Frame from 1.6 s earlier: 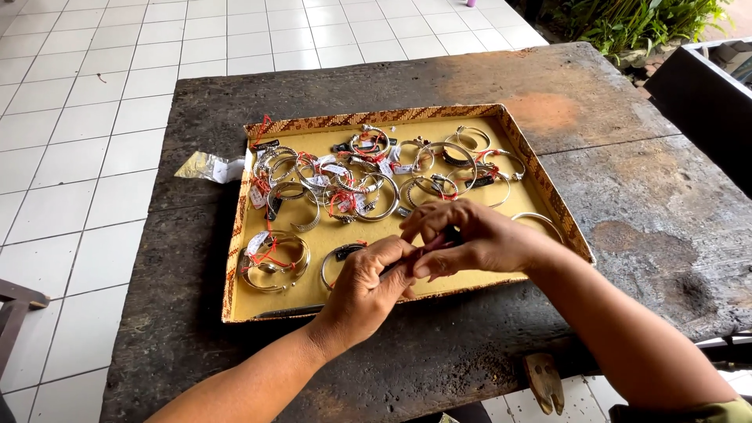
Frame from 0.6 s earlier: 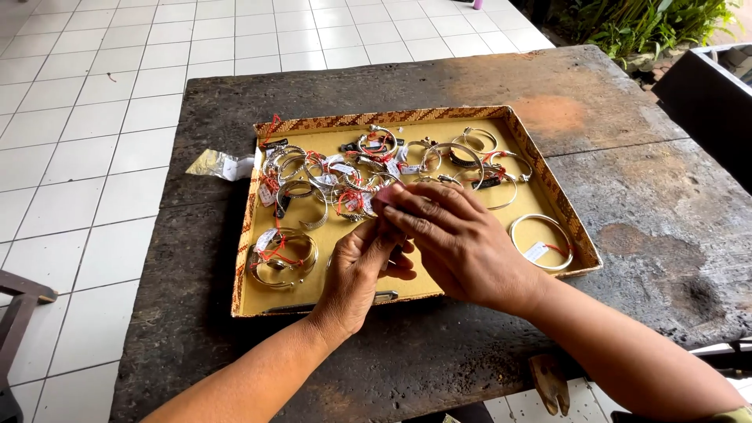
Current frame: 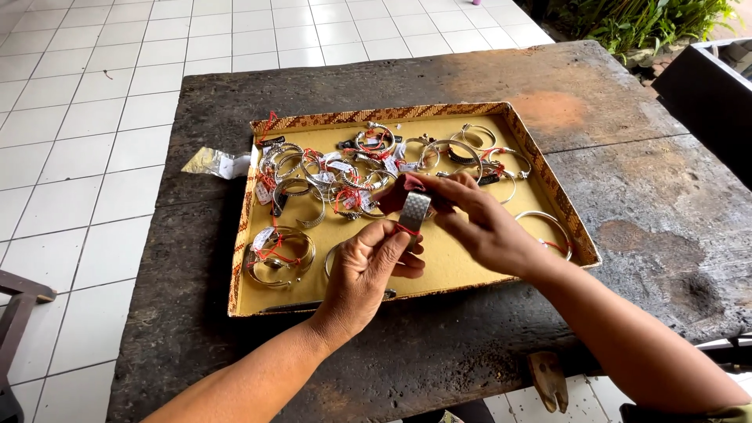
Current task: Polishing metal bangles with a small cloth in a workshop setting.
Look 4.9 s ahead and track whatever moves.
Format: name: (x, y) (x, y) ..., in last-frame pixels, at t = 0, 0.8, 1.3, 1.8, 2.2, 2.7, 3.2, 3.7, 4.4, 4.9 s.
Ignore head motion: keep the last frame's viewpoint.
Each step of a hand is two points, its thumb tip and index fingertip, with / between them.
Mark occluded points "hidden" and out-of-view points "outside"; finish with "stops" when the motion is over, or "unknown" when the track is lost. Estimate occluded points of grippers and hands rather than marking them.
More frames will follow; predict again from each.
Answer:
wide textured silver cuff bangle: (414, 213) (412, 234) (423, 223) (422, 228) (427, 230) (442, 234) (441, 234) (440, 234) (447, 227) (453, 222)
small maroon polishing cloth: (402, 190) (408, 217) (403, 201) (408, 214) (411, 212) (408, 213) (411, 232) (409, 214) (418, 210) (424, 206)
left hand: (404, 231)/(418, 241) (411, 230)/(421, 243) (417, 248)/(419, 263) (419, 244)/(432, 251) (421, 251)/(426, 265) (430, 268)/(421, 273) (425, 247)/(435, 262) (432, 268)/(422, 277) (428, 221)/(440, 238) (444, 250)/(439, 257)
right hand: (436, 214)/(409, 169) (423, 199)/(402, 192) (421, 199)/(407, 189) (417, 214)/(408, 193) (414, 213)/(408, 195) (417, 217)/(402, 213) (427, 234)/(410, 205) (417, 216)/(395, 229) (431, 204)/(413, 193) (424, 208)/(411, 216)

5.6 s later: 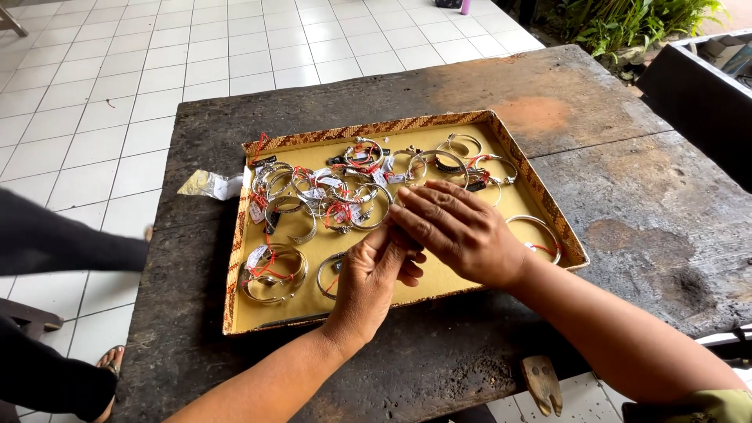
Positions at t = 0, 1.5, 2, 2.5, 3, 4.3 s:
wide textured silver cuff bangle: hidden (388, 207) (391, 204) (414, 236) hidden (421, 214)
small maroon polishing cloth: hidden (400, 235) (416, 199) (424, 220) (415, 230) (420, 238)
left hand: (405, 229)/(420, 248) (382, 200)/(399, 202) (395, 211)/(406, 212) (424, 232)/(429, 242) (410, 227)/(417, 244) (404, 235)/(420, 228)
right hand: (414, 220)/(388, 209) (401, 243)/(393, 239) (420, 199)/(413, 204) (414, 207)/(393, 196) (407, 231)/(389, 203) (418, 239)/(404, 208)

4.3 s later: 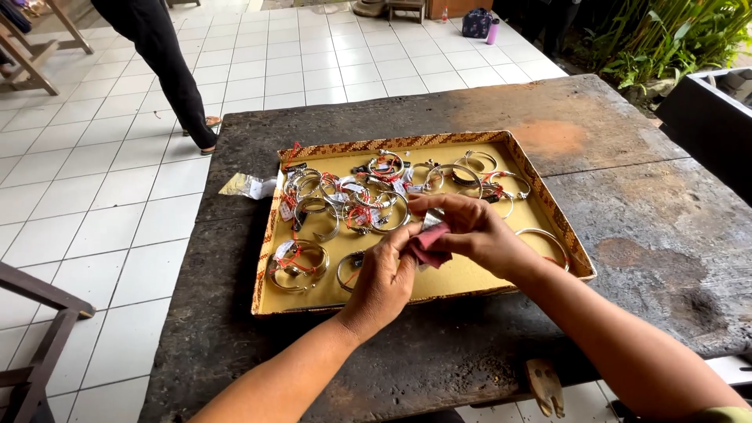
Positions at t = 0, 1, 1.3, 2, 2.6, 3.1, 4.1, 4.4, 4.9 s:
wide textured silver cuff bangle: (431, 221) (434, 223) (435, 248) (443, 228) (446, 229) (448, 228) (453, 257) (442, 242) (448, 260)
small maroon polishing cloth: (430, 244) (435, 249) (453, 229) (439, 260) (438, 264) (453, 253) (470, 226) (455, 254) (466, 236)
left hand: (415, 237)/(429, 232) (414, 257)/(432, 231) (426, 261)/(445, 252) (422, 261)/(437, 236) (435, 264)/(443, 241) (432, 268)/(449, 247) (434, 273)/(452, 256) (427, 274)/(443, 242) (431, 279)/(452, 265)
right hand: (428, 244)/(417, 216) (430, 253)/(409, 209) (447, 232)/(426, 209) (434, 265)/(422, 204) (433, 276)/(421, 205) (445, 263)/(421, 207) (466, 231)/(441, 217) (454, 263)/(424, 218) (466, 243)/(451, 227)

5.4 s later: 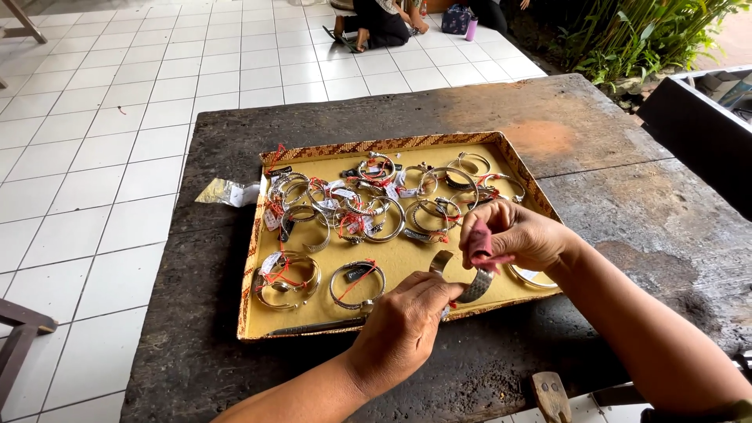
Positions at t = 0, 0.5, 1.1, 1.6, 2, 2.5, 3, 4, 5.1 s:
wide textured silver cuff bangle: (468, 282) (444, 244) (420, 239) (436, 253) (440, 246) (438, 233) (428, 237) (429, 246) (436, 286)
small maroon polishing cloth: (481, 244) (467, 211) (453, 220) (417, 242) (417, 227) (414, 231) (405, 239) (409, 249) (423, 256)
left hand: (439, 302)/(464, 291) (429, 272)/(433, 233) (408, 234)/(414, 213) (419, 246)/(428, 236) (431, 263)/(439, 233) (451, 267)/(434, 219) (441, 269)/(423, 225) (446, 275)/(427, 245) (444, 280)/(455, 265)
right hand: (484, 249)/(463, 247) (469, 213)/(459, 201) (455, 225)/(453, 220) (412, 239)/(417, 207) (431, 222)/(431, 212) (425, 229)/(429, 213) (409, 236)/(414, 204) (421, 239)/(420, 209) (426, 247)/(431, 238)

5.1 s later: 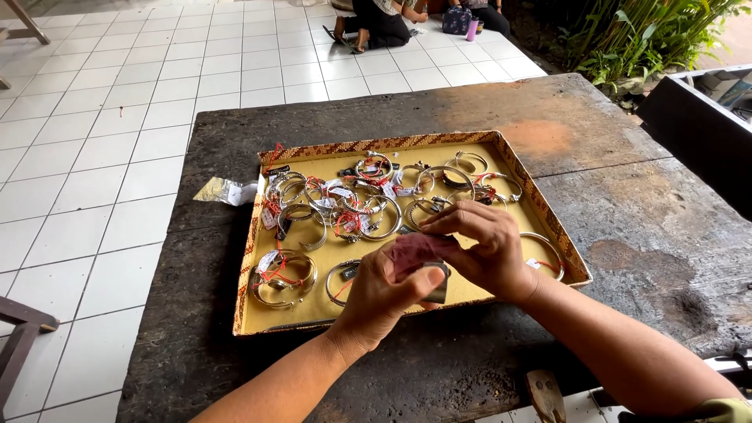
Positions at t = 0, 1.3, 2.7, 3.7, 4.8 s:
wide textured silver cuff bangle: (432, 280) (429, 288) (427, 283) (404, 235) (431, 259)
small maroon polishing cloth: (419, 250) (424, 254) (420, 250) (440, 236) hidden
left hand: (440, 272)/(452, 258) (432, 268)/(454, 265) (431, 263)/(451, 274) (415, 259)/(405, 203) (423, 265)/(444, 248)
right hand: (422, 241)/(427, 232) (428, 247)/(430, 237) (430, 249)/(429, 235) (434, 237)/(435, 232) (415, 263)/(403, 249)

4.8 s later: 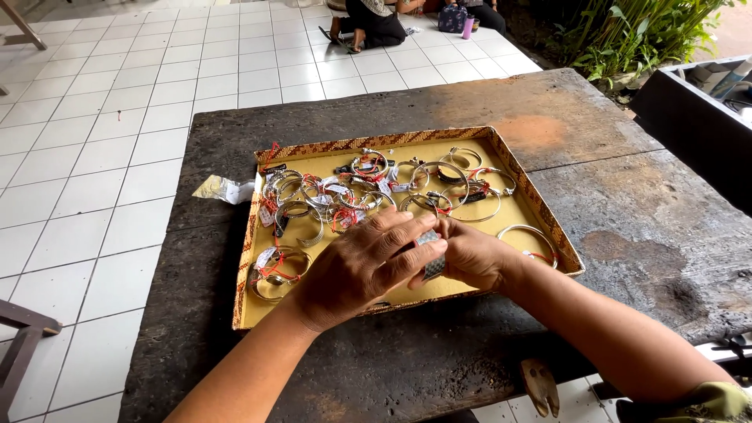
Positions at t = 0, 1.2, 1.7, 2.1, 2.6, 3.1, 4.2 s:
wide textured silver cuff bangle: (431, 254) (436, 250) (428, 242) (433, 251) (433, 253) (425, 245) (410, 224)
small maroon polishing cloth: hidden hidden (413, 249) (415, 255) (417, 263) (418, 237) (435, 226)
left hand: (422, 259)/(443, 242) (421, 257)/(446, 240) (418, 256)/(436, 217) (424, 262)/(444, 243) (423, 262)/(441, 227) (426, 268)/(429, 216) (416, 239)/(405, 213)
right hand: (415, 258)/(403, 244) (412, 250)/(409, 235) (414, 244)/(410, 239) (406, 244)/(408, 246) (410, 260)/(409, 261) (406, 249)/(408, 252) (422, 221)/(421, 211)

